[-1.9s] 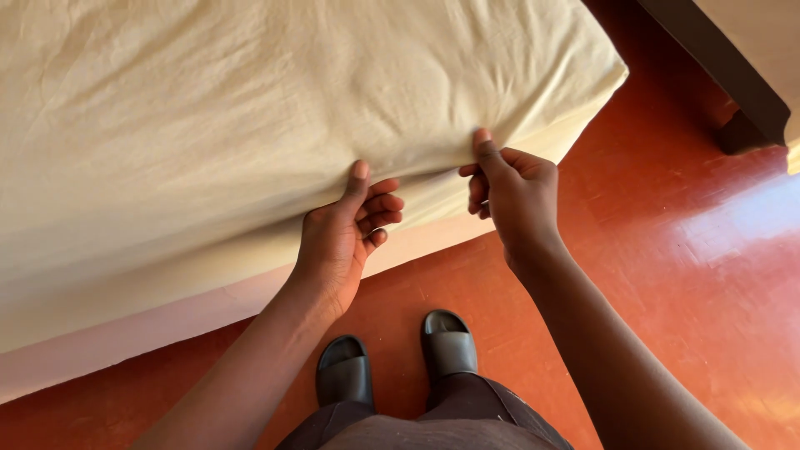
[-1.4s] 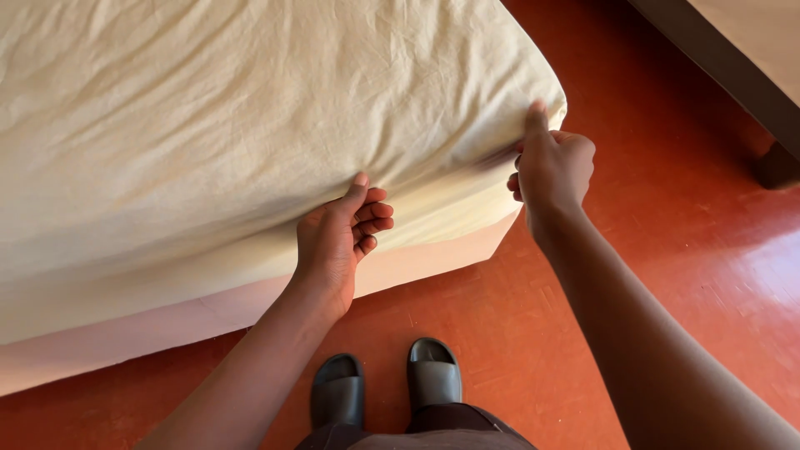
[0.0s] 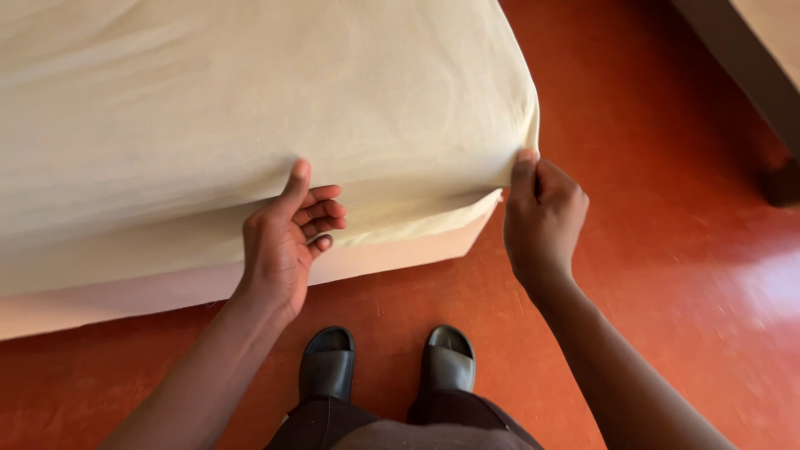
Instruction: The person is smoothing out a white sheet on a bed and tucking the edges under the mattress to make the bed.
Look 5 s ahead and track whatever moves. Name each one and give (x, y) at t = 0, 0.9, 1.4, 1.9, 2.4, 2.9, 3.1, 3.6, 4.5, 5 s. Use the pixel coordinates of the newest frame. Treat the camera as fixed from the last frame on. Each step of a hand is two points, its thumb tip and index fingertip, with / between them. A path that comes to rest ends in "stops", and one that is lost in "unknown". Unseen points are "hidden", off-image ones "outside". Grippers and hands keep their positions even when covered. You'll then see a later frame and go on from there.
white bed sheet: (262, 125) (254, 137) (239, 134) (214, 120) (225, 122) (265, 148) (269, 152) (258, 150) stops
left hand: (304, 169)/(333, 195) (283, 170)/(306, 212) (261, 194)/(286, 244) (269, 209)/(294, 262) (258, 237)/(291, 241) (245, 262)/(305, 227) (254, 252)/(306, 204) (284, 278)/(330, 250) (307, 277)/(356, 257) (352, 245)/(385, 235)
right hand: (524, 149)/(517, 205) (524, 162)/(528, 221) (526, 162)/(534, 221) (554, 167)/(561, 224) (549, 149)/(518, 185) (507, 199)/(450, 194) (498, 172)/(461, 171) (503, 156)/(478, 169) (509, 183)/(503, 186) (522, 165)/(488, 181)

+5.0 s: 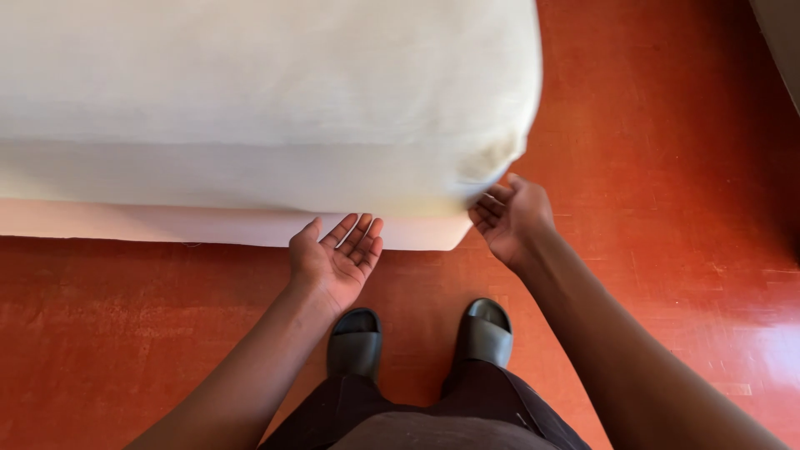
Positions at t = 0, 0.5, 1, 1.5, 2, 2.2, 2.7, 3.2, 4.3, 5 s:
white bed sheet: (269, 103) (234, 89) (291, 87) stops
left hand: (316, 221)/(356, 218) (343, 219)/(402, 206) (410, 226)/(421, 219) (572, 169)/(617, 202) (598, 170)/(625, 199) (593, 122)/(633, 158) (603, 108)/(604, 123) (647, 86)/(649, 95) outside outside
right hand: (514, 175)/(476, 184) (534, 147)/(487, 164) (533, 166)/(508, 174) (621, 197)/(607, 216) (717, 159)/(672, 170) (651, 165)/(637, 156) (649, 135)/(639, 142) (730, 73)/(705, 82) outside outside

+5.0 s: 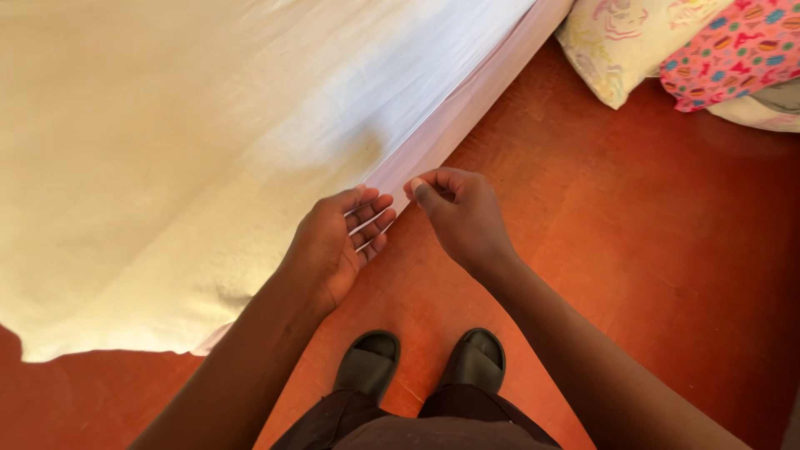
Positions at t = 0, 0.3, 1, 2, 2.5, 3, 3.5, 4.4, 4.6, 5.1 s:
white bed sheet: (206, 150) (206, 150) (206, 150) (248, 99) (293, 81) (329, 33) (331, 44) (318, 115) (315, 120) (345, 118)
left hand: (361, 191)/(374, 194) (353, 202)/(363, 203) (293, 110)/(343, 141) (308, 123)/(351, 152) (360, 93)/(373, 122) (403, 43)/(411, 66) (407, 69)/(421, 92) (361, 181)/(361, 183) (350, 199)/(346, 203) (362, 203)/(370, 200)
right hand: (418, 183)/(412, 193) (415, 192)/(408, 202) (394, 115)/(399, 156) (407, 59)/(422, 100) (413, 56)/(425, 98) outside/(483, 2) outside/(496, 22) (456, 79)/(433, 99) (445, 89)/(442, 106) (470, 109)/(460, 115)

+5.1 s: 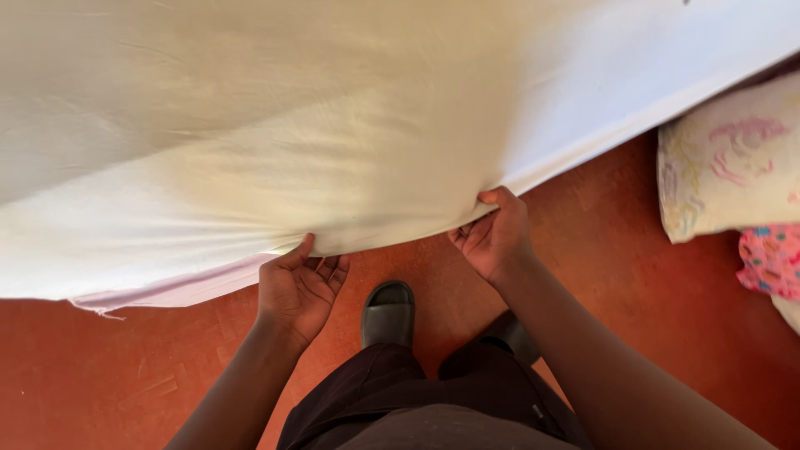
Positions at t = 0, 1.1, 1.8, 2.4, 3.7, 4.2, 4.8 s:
white bed sheet: (350, 125) (356, 119) (321, 124) (383, 101) (353, 84) (337, 84) (328, 95)
left hand: (306, 238)/(321, 235) (319, 239)/(323, 224) (276, 251)/(287, 245) (289, 264)/(298, 259) (219, 247)/(249, 213) (209, 257)/(249, 212) (174, 262)/(234, 201)
right hand: (484, 192)/(473, 189) (493, 201)/(494, 204) (506, 179)/(495, 172) (510, 152)/(492, 165) (468, 142)/(446, 141) (463, 140)/(453, 132) (457, 149)/(444, 155)

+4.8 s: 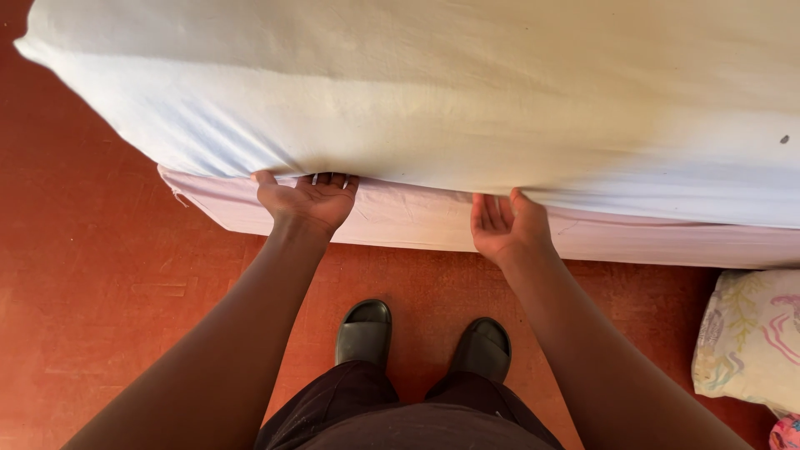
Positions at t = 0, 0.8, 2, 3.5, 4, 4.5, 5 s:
white bed sheet: (431, 100) (441, 98) (557, 107) (631, 128) (595, 116) (615, 119) (664, 140)
left hand: (252, 173)/(317, 152) (250, 168)/(325, 153) (588, 175)/(571, 192) (601, 209)/(597, 214) (593, 201)/(581, 200) (574, 204)/(577, 202) (577, 233)/(573, 229)
right hand: (517, 189)/(503, 193) (577, 164)/(500, 176) (656, 194)/(641, 200) (739, 213)/(728, 221) (734, 204)/(717, 194) outside/(796, 187) outside/(768, 224)

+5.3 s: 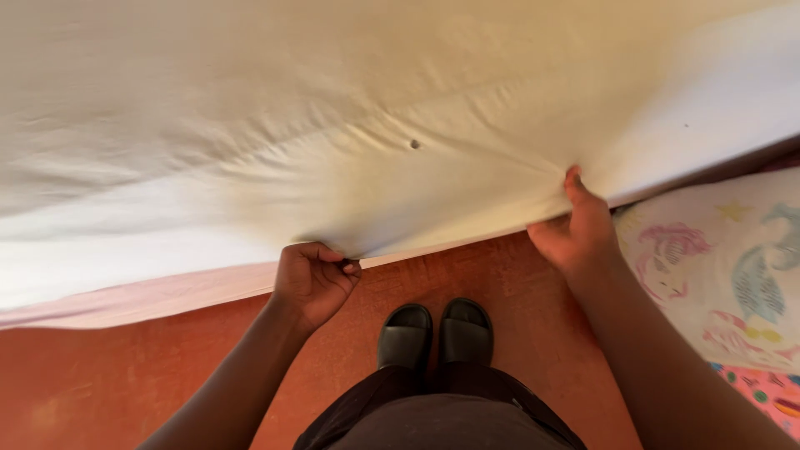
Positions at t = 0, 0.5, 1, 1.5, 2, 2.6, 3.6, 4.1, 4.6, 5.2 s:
white bed sheet: (369, 129) (386, 128) (433, 133) (428, 119) (419, 120) (388, 129) (386, 122) (416, 108) (489, 88) (470, 77)
left hand: (336, 254)/(324, 247) (383, 214)/(390, 221) (426, 223)/(423, 232) (417, 212)/(409, 219) (384, 211)/(384, 211) (342, 210)/(370, 208) (309, 222)/(352, 196) (408, 218)/(424, 204) (552, 176)/(548, 169) (563, 162)/(561, 148)
right hand: (577, 169)/(560, 164) (706, 162)/(653, 142) (661, 166)/(618, 185) (625, 158)/(587, 174) (483, 186)/(480, 189) (468, 181)/(467, 178) (537, 158)/(490, 165) (605, 154)/(580, 151) (674, 125)/(657, 142) (654, 132)/(637, 139)

